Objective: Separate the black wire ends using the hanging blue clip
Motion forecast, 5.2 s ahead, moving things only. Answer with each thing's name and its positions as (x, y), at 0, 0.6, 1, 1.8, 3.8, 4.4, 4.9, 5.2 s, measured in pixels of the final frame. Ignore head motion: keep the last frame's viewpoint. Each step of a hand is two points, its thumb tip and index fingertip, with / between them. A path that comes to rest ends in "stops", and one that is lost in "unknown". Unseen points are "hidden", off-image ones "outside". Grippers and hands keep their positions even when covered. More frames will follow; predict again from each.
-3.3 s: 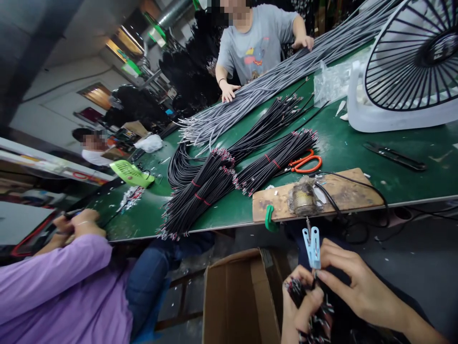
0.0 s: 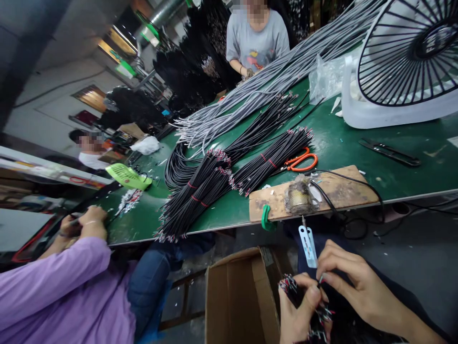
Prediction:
bundle of black wires: (308, 306) (305, 305) (302, 304) (300, 287) (309, 307) (301, 304) (304, 291) (303, 301)
left hand: (314, 288)/(318, 296) (311, 286)/(312, 292) (307, 283)/(315, 293) (313, 273)/(318, 280) unknown
right hand: (321, 274)/(321, 287) (319, 275)/(314, 286) (318, 274)/(313, 284) (307, 231)/(300, 250) (319, 268)/(324, 281) (302, 231)/(307, 250) (320, 225)/(313, 249) (319, 259)/(322, 267)

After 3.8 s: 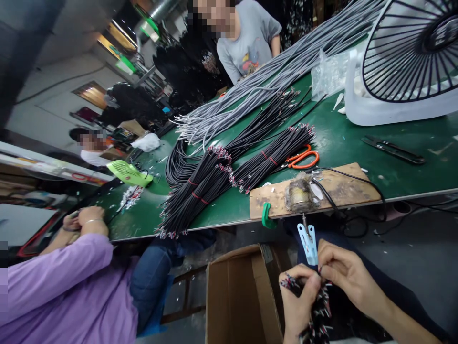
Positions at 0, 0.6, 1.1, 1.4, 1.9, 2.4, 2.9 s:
bundle of black wires: (309, 304) (301, 301) (304, 288) (303, 298) (310, 306) (306, 306) (306, 307)
right hand: (319, 266)/(325, 278) (303, 229)/(307, 248) (321, 223)/(314, 246) (320, 257)/(322, 264) (313, 265)/(318, 279) (320, 266)/(316, 275) (318, 268)/(319, 282)

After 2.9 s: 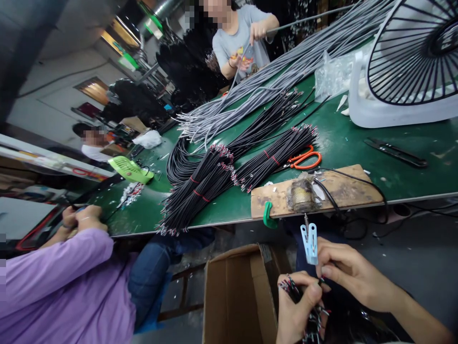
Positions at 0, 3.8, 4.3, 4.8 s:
bundle of black wires: (306, 306) (307, 315) stops
left hand: (317, 286)/(316, 289) (310, 290)/(305, 297) unknown
right hand: (319, 268)/(320, 282) (312, 277)/(311, 286) (316, 278)/(317, 287) (316, 262)/(321, 273)

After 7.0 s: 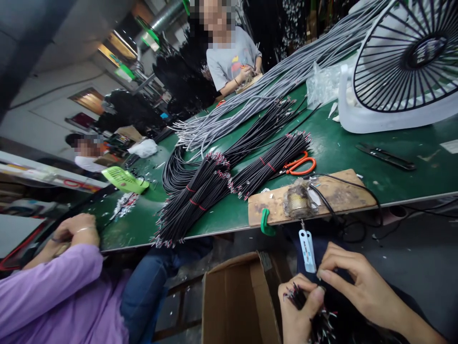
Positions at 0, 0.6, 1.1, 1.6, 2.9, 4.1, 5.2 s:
bundle of black wires: (311, 310) (310, 311) (312, 312) (312, 311) (314, 307) (304, 313) (299, 315)
left hand: (318, 288)/(317, 300) (319, 285)/(318, 300) (324, 283)/(318, 302) (314, 281)/(315, 295) (323, 288)/(313, 290) (310, 287)/(314, 296) (315, 294)/(315, 296)
right hand: (318, 267)/(326, 285) (323, 275)/(321, 284) (323, 276)/(328, 292) (317, 275)/(327, 292) (316, 274)/(320, 283) (316, 276)/(318, 290) (316, 255)/(315, 271)

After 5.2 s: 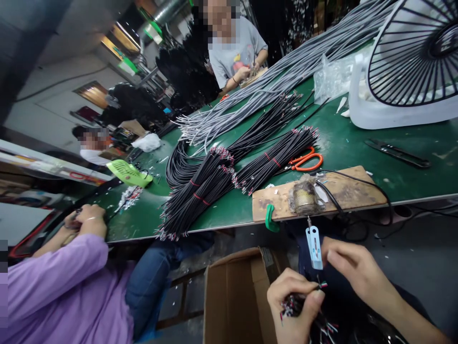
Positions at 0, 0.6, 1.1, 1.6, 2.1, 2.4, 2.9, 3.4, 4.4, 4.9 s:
bundle of black wires: (305, 312) (304, 294) (315, 311) (311, 318) (313, 316) (309, 311) (308, 312) (307, 311) (303, 302) (318, 321)
left hand: (321, 291)/(321, 293) (320, 276)/(321, 278) (322, 288)/(318, 292) (317, 288)/(314, 298) (318, 293)/(320, 305) (314, 282)/(321, 305) (307, 278)/(316, 307) (319, 295)/(327, 298) (318, 280)/(317, 286) unknown
right hand: (322, 252)/(321, 269) (320, 224)/(304, 247) (322, 267)/(323, 276) (315, 270)/(322, 286) (321, 285)/(323, 293) (322, 275)/(321, 285) (325, 279)/(325, 289) (321, 271)/(321, 281) (325, 232)/(314, 245) (307, 277)/(311, 287)

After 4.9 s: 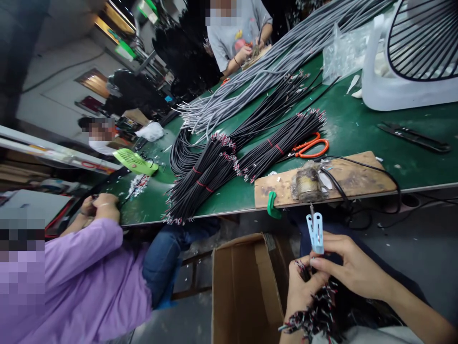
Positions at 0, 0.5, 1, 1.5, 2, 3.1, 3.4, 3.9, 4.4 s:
bundle of black wires: (316, 300) (312, 301) (311, 301) (309, 302) (306, 302) (312, 304) (308, 303) (304, 303) (306, 294)
right hand: (308, 261)/(311, 270) (318, 263)/(316, 273) (317, 259)/(320, 273) (317, 261)/(315, 269) (321, 265)/(319, 274) (322, 265)/(322, 276) (321, 263)/(317, 265) (323, 265)/(320, 271) (329, 269)/(327, 277)

